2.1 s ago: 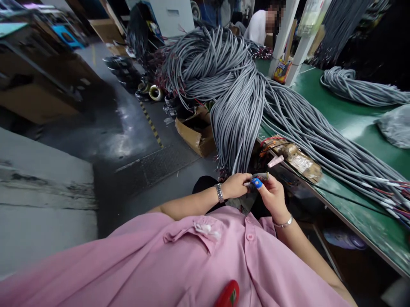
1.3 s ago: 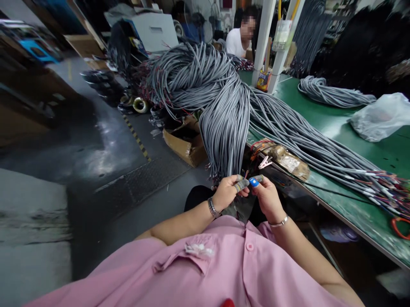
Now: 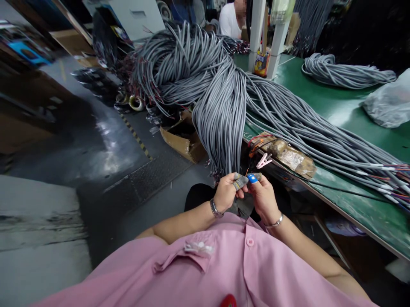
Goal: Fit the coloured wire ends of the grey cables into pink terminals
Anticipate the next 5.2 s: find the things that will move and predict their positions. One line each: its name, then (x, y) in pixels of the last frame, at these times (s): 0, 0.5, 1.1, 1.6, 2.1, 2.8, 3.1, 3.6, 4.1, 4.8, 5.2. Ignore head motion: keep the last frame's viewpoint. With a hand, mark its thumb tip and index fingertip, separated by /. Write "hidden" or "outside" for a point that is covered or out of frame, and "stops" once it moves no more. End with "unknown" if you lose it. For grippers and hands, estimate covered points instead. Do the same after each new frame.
grey cable with coloured wire ends: (244, 178) (244, 177) (252, 174) (254, 177) (253, 178) (251, 178) (250, 175) (251, 174) (249, 177) (251, 173) (251, 178)
left hand: (247, 179)/(244, 185) (246, 176)/(243, 181) (255, 176)/(252, 177) (256, 178)/(253, 180) (255, 178)/(251, 182) (253, 177)/(250, 182) (251, 174)/(250, 178) (253, 173)/(250, 177) (251, 176)/(249, 180) (253, 173)/(250, 176) (253, 177)/(251, 182)
right hand: (251, 177)/(249, 180) (271, 170)/(260, 174) (276, 157)/(260, 163) (277, 157)/(263, 161) (272, 159)/(264, 163) (275, 157)/(263, 161) (273, 157)/(264, 162) (272, 154)/(264, 160) (275, 155)/(265, 162) (270, 155)/(264, 160) (274, 157)/(264, 161)

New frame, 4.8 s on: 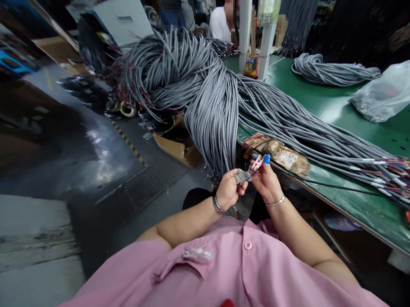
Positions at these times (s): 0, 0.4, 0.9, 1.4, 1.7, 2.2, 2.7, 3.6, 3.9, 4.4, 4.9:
grey cable with coloured wire ends: (246, 175) (246, 180) (246, 176) (246, 180) (246, 179) (246, 175) (244, 179) (244, 185) (242, 182) stops
left hand: (248, 175)/(246, 178) (248, 180)/(246, 184) (247, 175)/(247, 179) (249, 179)/(247, 183) (249, 179)/(244, 182) (250, 174)/(246, 178) (248, 178)/(243, 183) (250, 186)/(247, 190) (246, 182)/(245, 185) (245, 181)/(244, 185) (243, 180)/(242, 182)
right hand: (264, 156)/(258, 161) (268, 157)/(259, 162) (264, 159)/(258, 161) (269, 157)/(258, 162) (265, 160)/(259, 163) (266, 158)/(259, 163) (271, 162)/(255, 168) (250, 182)/(249, 182) (260, 176)/(255, 178) (251, 180)/(251, 181) (250, 180)/(249, 180)

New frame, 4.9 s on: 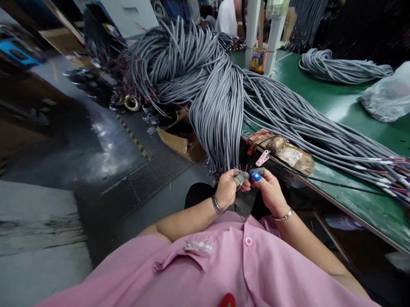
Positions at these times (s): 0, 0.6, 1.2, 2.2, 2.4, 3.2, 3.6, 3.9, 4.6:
left hand: (247, 175)/(245, 177) (246, 174)/(245, 177) (243, 172)/(243, 176) (256, 170)/(251, 175) (253, 173)/(249, 178) stops
right hand: (254, 175)/(253, 175) (252, 173)/(253, 176) (271, 162)/(262, 167) (276, 152)/(262, 158) (276, 153)/(262, 159) (269, 155)/(262, 158) (270, 155)/(262, 160) (272, 154)/(262, 159) (273, 155)/(259, 163)

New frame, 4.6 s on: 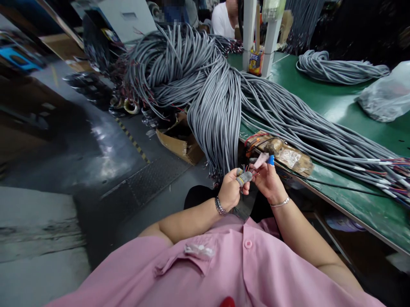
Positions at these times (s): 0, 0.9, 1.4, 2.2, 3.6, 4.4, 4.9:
left hand: (250, 174)/(245, 179) (250, 179)/(248, 186) (249, 182)/(248, 185) (243, 176)/(243, 180) (250, 176)/(249, 181) stops
right hand: (271, 158)/(257, 166) (254, 181)/(252, 180) (249, 176)/(249, 178) (264, 168)/(258, 174) (269, 157)/(260, 163) (266, 155)/(259, 159) (274, 155)/(260, 160)

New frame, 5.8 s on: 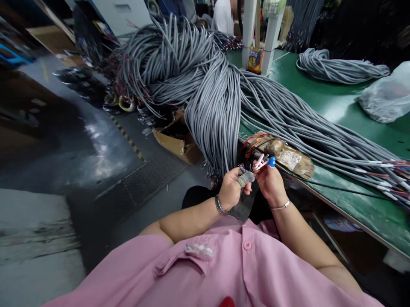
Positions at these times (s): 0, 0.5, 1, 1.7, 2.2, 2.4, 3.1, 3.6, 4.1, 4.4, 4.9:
grey cable with coloured wire ends: (247, 175) (247, 175) (246, 177) (248, 175) (246, 180) (243, 189) hidden hidden hidden hidden hidden
grey cable with coloured wire ends: hidden hidden hidden hidden hidden hidden (227, 195) (235, 198) (227, 192) (228, 194) (231, 198)
left hand: (252, 174)/(250, 179) (252, 175)/(250, 180) (251, 177)/(248, 181) (251, 178)/(249, 179) (249, 183)/(247, 184) (247, 196)/(248, 187) (222, 202)/(230, 197) (236, 202)/(238, 201) (228, 196)/(228, 197) (231, 199)/(232, 202) (237, 203)/(236, 206)
right hand: (272, 159)/(259, 164) (270, 159)/(260, 163) (275, 158)/(260, 163) (269, 156)/(263, 160) (274, 161)/(261, 164) (275, 168)/(267, 172) (267, 192)/(266, 189) (268, 195)/(265, 191) (265, 197)/(263, 193) (247, 202)/(245, 197) (242, 199)/(242, 198)

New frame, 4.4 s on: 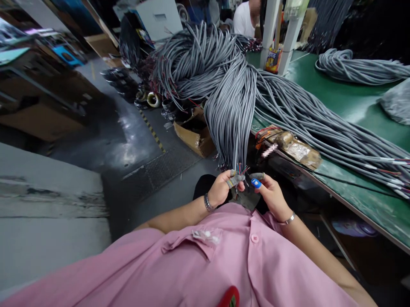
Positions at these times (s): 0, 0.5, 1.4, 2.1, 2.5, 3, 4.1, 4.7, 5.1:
right hand: (254, 182)/(252, 179) (250, 177)/(250, 177) (250, 177)/(251, 178) (263, 172)/(263, 174) (247, 178)/(250, 181) (248, 179)/(249, 181) (249, 180)/(248, 178) (248, 179)/(250, 181) (250, 175)/(251, 177)

